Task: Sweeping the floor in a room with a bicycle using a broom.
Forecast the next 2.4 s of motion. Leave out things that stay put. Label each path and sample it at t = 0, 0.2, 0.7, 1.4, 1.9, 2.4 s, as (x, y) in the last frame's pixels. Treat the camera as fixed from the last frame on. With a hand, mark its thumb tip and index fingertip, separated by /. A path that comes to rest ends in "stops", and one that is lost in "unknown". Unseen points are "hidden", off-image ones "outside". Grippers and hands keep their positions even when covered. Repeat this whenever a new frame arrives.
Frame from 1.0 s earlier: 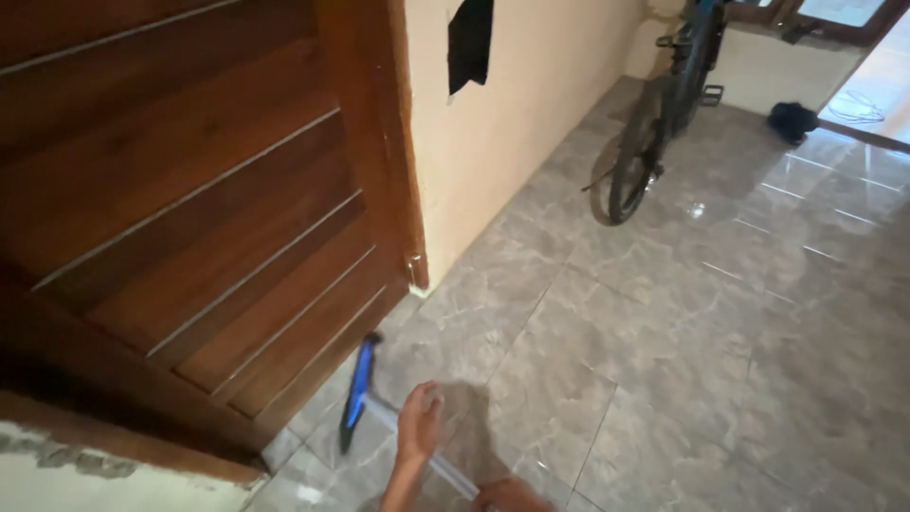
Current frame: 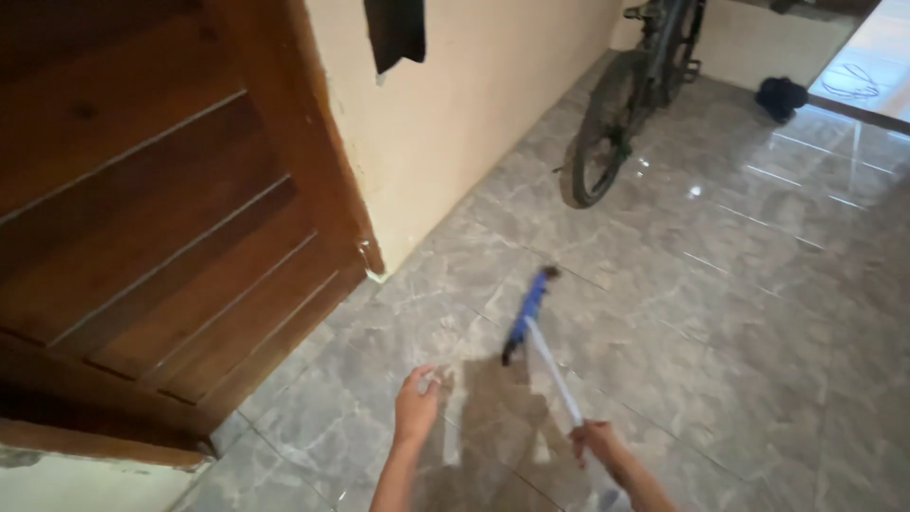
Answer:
blue broom with a white handle: (547, 358) (465, 381) (541, 424) (614, 413) (658, 348) (434, 263)
left hand: (436, 377)/(431, 363) (455, 371)/(449, 357) (486, 366)/(480, 355) (605, 360)/(600, 345) (521, 319)/(518, 306) (473, 259)/(472, 250)
right hand: (576, 430)/(573, 440) (531, 462)/(526, 463) outside outside (662, 423)/(658, 425) (475, 321)/(470, 328)

